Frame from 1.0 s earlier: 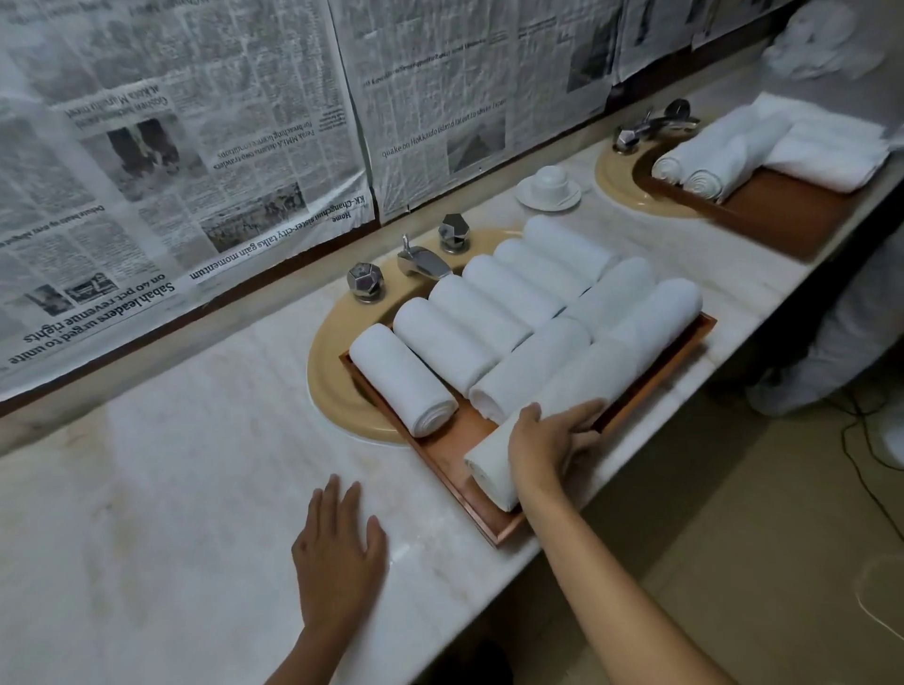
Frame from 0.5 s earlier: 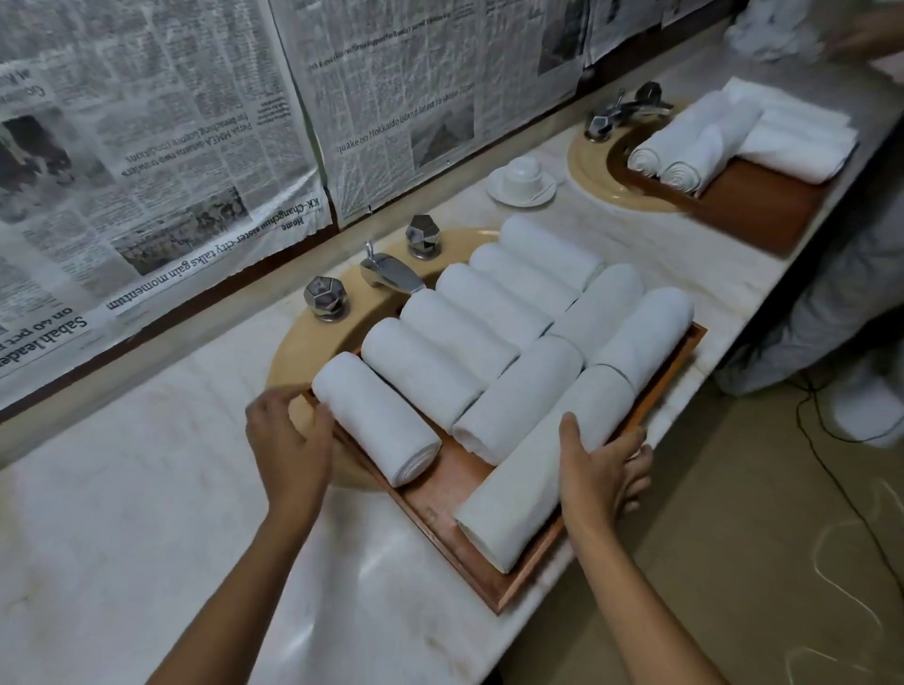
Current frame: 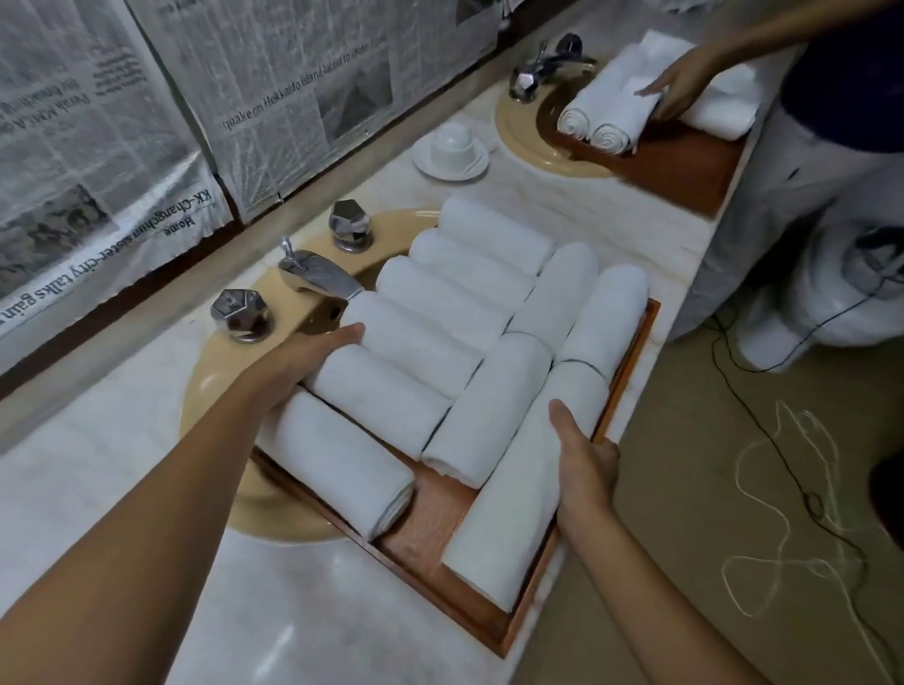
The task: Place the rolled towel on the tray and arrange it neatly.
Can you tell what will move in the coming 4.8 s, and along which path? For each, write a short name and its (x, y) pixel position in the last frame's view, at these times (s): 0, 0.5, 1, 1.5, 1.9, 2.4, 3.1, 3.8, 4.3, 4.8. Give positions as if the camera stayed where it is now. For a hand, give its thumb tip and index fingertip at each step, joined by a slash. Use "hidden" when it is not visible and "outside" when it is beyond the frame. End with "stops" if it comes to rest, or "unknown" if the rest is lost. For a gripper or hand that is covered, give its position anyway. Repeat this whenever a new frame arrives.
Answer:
wooden tray of rolled towels: (459, 417) (502, 480) (503, 592) outside outside outside outside outside outside outside
long rolled white towel: (525, 483) (593, 541) (647, 596) outside outside outside outside outside outside outside
short rolled white towel: (333, 460) (400, 577) outside outside outside outside outside outside outside outside
left hand: (372, 324)/(353, 348) (396, 416)/(379, 430) (301, 612)/(305, 604) outside unknown
right hand: (549, 404)/(575, 427) (615, 461)/(614, 470) (652, 500)/(651, 474) (333, 635)/(359, 597) outside outside outside outside outside outside

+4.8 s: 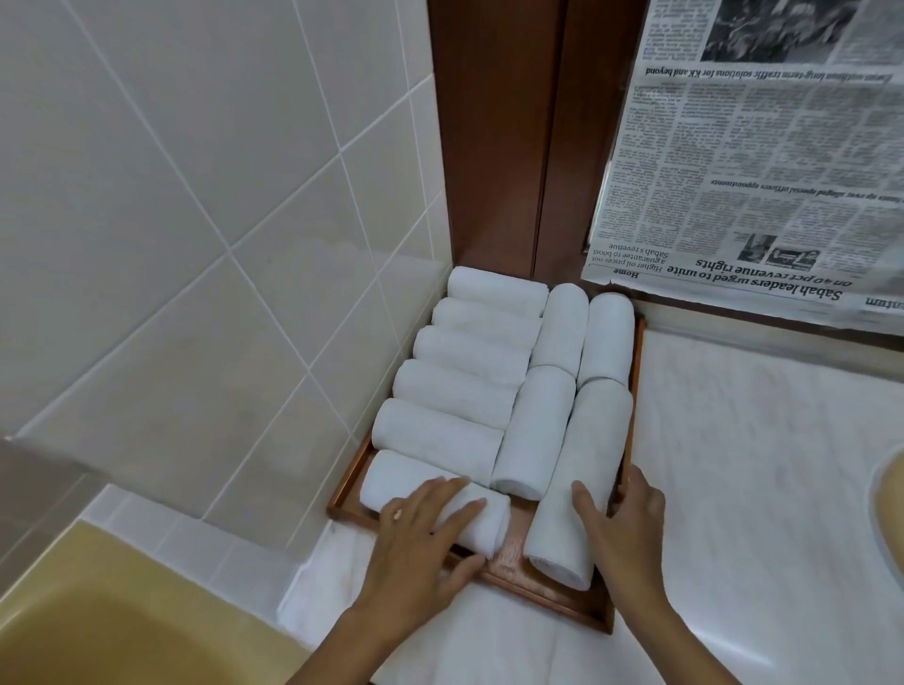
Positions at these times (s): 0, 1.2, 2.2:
short rolled white towel: (435, 501) (412, 496) (422, 468)
left hand: (481, 560)/(479, 505) (434, 481)/(455, 425) (408, 488)/(433, 448)
right hand: (575, 484)/(616, 465) (586, 358)/(623, 346) (553, 474)/(605, 444)

